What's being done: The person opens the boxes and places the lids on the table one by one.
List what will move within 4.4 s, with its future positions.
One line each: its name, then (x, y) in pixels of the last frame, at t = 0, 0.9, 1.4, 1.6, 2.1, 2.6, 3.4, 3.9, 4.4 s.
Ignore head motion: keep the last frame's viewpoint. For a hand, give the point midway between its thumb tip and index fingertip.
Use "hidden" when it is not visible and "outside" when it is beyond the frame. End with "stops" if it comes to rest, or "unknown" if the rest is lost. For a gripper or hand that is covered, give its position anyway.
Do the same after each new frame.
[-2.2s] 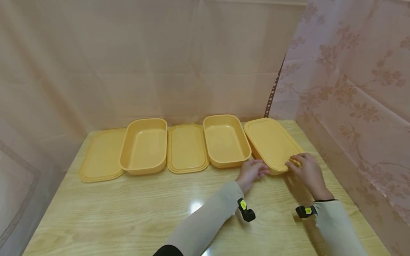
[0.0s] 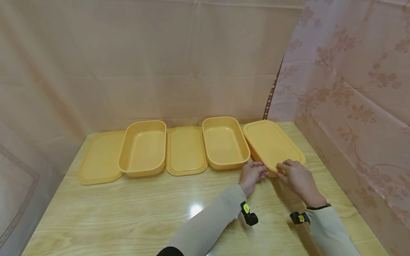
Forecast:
yellow plastic lid: (273, 145) (273, 145) (273, 144) (274, 143) (274, 141) (279, 137) (295, 132) (304, 133) (307, 138)
right hand: (278, 171) (278, 170) (278, 169) (279, 168) (284, 165) (293, 156) (318, 147) (333, 146) (334, 150)

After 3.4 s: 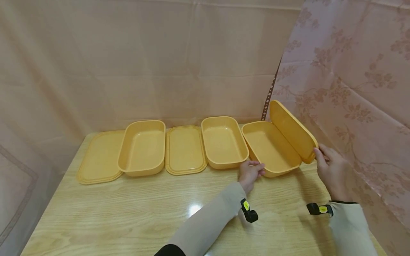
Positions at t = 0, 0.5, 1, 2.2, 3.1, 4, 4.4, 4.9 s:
yellow plastic lid: (293, 132) (302, 132) (305, 137) (307, 143) (306, 145) (302, 147) (299, 148) (296, 147)
left hand: (264, 165) (264, 164) (264, 165) (263, 165) (260, 165) (259, 164) (257, 163) (255, 162)
right hand: (316, 146) (330, 145) (332, 150) (333, 157) (327, 161) (320, 171) stops

